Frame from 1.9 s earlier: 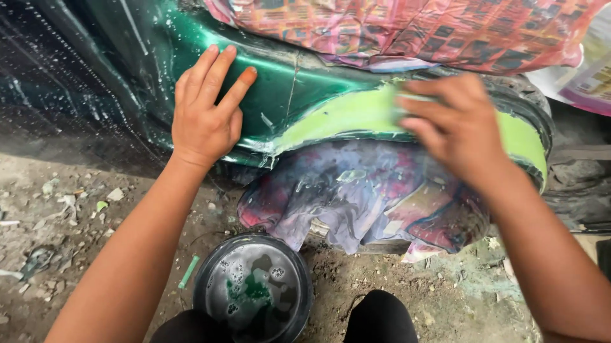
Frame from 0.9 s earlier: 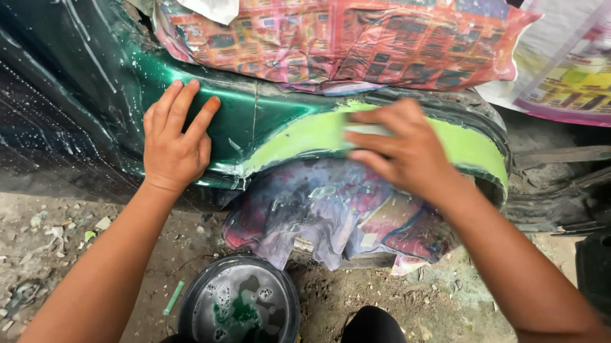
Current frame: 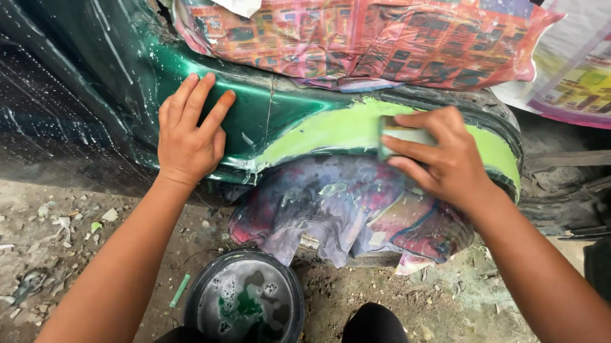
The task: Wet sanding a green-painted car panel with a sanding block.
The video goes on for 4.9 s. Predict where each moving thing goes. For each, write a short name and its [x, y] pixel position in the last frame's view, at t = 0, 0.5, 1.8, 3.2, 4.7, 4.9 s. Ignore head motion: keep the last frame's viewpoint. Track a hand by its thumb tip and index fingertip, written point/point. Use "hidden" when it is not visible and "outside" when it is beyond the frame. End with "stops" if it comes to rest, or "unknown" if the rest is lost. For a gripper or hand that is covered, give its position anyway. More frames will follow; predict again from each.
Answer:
sanding block: [405, 139] [431, 128] [406, 125] [350, 132] [484, 151] [325, 137]
left hand: [213, 114]/[237, 90] [214, 111]/[237, 88] [211, 116]/[225, 86] [217, 119]/[231, 89] stops
right hand: [380, 157]/[376, 141] [407, 138]/[403, 120] [382, 137]/[384, 116] [333, 144]/[339, 127] [456, 157]/[465, 141] [305, 150]/[313, 133]

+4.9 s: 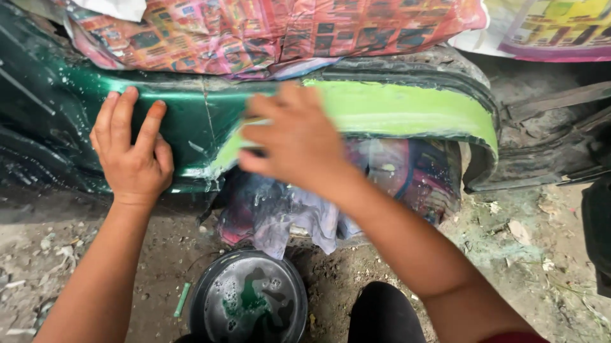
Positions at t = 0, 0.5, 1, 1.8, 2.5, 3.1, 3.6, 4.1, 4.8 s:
sanding block: [265, 135] [448, 121] [290, 132] [421, 117] [468, 121] [390, 111] [245, 151] [338, 122] [279, 135]
right hand: [247, 154]/[252, 134] [419, 136]/[427, 113] [277, 147]/[285, 130] [391, 131]/[399, 111] [434, 135]/[443, 116] [368, 127]/[372, 106] [237, 173]/[245, 155] [313, 149]/[319, 126] [262, 158]/[271, 143]

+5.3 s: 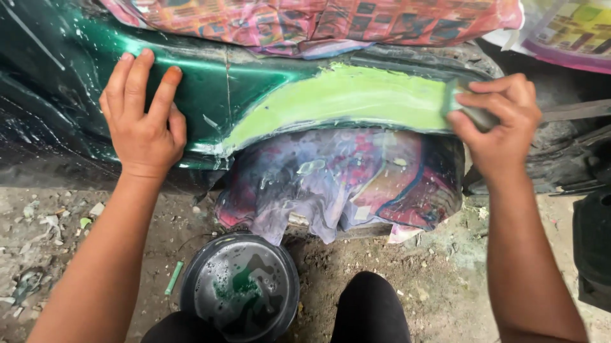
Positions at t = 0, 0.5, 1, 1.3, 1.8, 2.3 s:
sanding block: [470, 105] [354, 106] [322, 103] [419, 98] [270, 111] [436, 97]
right hand: [444, 116]/[454, 97] [338, 134]/[341, 110] [309, 123]/[315, 104] [388, 117]/[396, 97] [260, 121]/[267, 102] [404, 110]/[416, 89]

